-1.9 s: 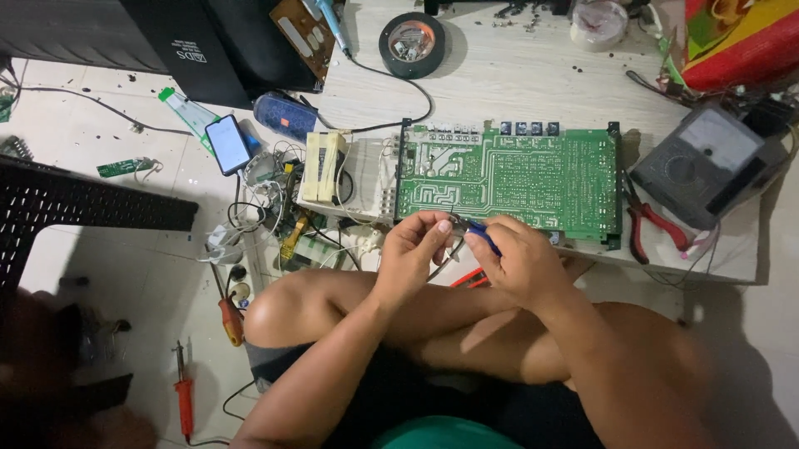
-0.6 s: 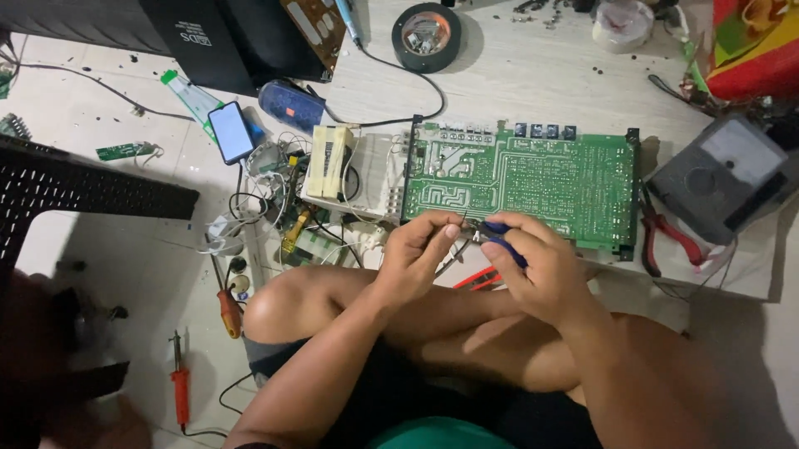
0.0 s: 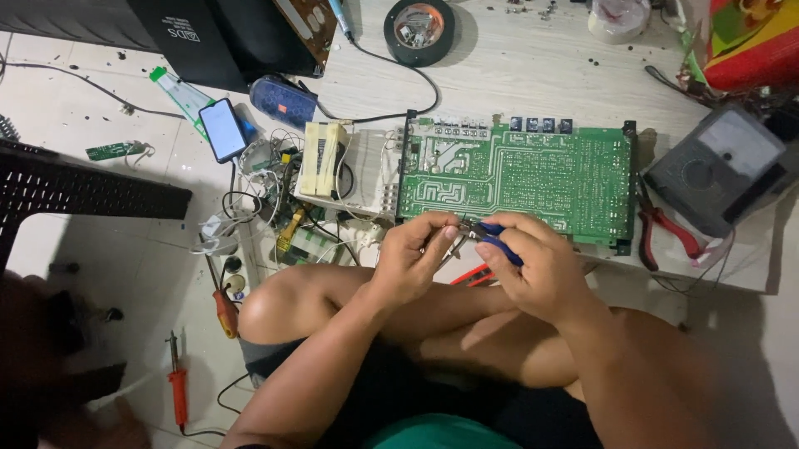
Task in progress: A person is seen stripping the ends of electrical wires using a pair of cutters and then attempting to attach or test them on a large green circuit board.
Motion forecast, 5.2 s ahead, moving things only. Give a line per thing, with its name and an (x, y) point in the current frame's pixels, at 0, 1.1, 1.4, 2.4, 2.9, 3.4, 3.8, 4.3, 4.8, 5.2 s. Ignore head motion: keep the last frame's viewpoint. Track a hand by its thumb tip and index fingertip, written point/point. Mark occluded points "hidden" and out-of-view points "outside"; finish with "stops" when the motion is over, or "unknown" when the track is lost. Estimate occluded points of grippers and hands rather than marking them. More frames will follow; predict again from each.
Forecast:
blue-handled wire cutters: (488, 234) (556, 201) (503, 233) (485, 234) (486, 235) (485, 235) (479, 248) (487, 239) stops
right hand: (477, 249)/(500, 258) (569, 209)/(558, 237) (484, 246)/(490, 242) (471, 244)/(487, 244) (473, 241)/(494, 248) (473, 242)/(494, 252) (471, 238)/(497, 284) (473, 247)/(498, 268) (469, 246)/(494, 257) (469, 246)/(495, 258)

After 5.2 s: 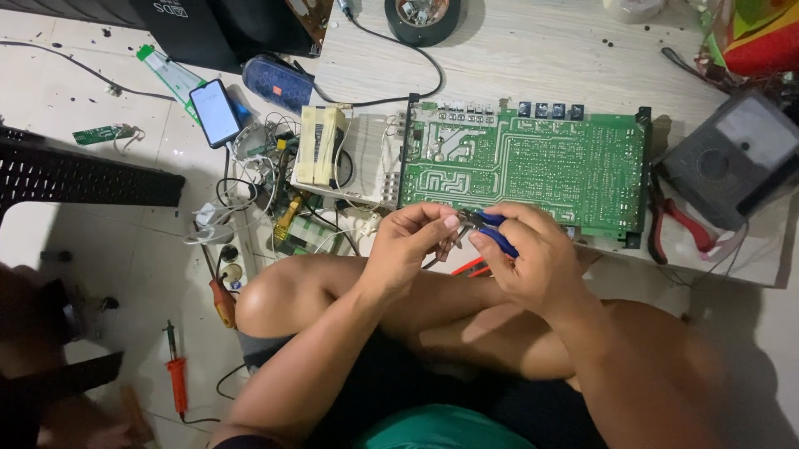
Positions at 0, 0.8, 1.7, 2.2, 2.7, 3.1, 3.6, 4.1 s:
blue-handled wire cutters: (487, 226) (510, 228) (546, 219) (515, 241) (525, 229) (470, 291) (515, 219) (523, 198)
short thin wire piece: (457, 217) (476, 222) (469, 236) (487, 261) (429, 213) (387, 178) (451, 224) (473, 244)
left hand: (453, 222)/(455, 218) (464, 220)/(478, 216) (458, 244)/(466, 238) (471, 269)/(482, 264) (470, 286)/(478, 294) (379, 185)/(383, 182) (448, 222)/(450, 216) (469, 249)/(470, 241)
right hand: (473, 233)/(501, 246) (501, 221)/(526, 263) (501, 239)/(505, 212) (502, 252)/(510, 249) (515, 237)/(524, 225) (486, 307)/(465, 298) (478, 241)/(486, 219) (490, 219)/(494, 218)

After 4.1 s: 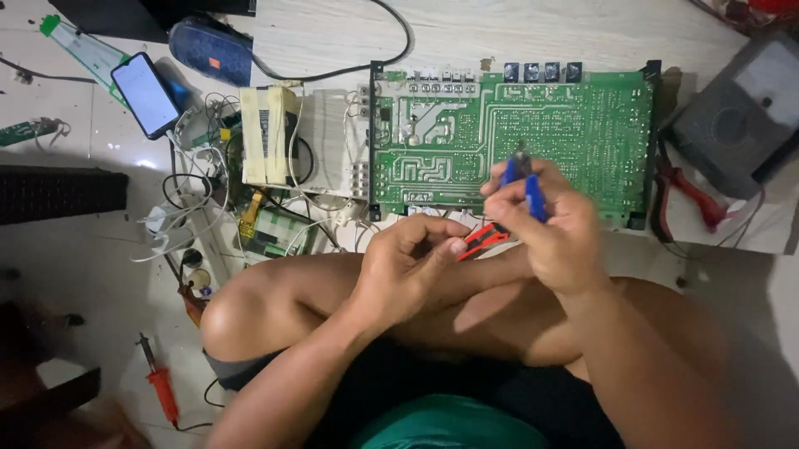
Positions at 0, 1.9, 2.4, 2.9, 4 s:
blue-handled wire cutters: (524, 182) hidden hidden hidden outside
short thin wire piece: (466, 241) (385, 167) (384, 162) (385, 165) hidden
left hand: (461, 248)/(462, 238) (377, 178)/(378, 171) (375, 172)/(377, 167) (377, 174)/(378, 169) (400, 184)/(399, 166)

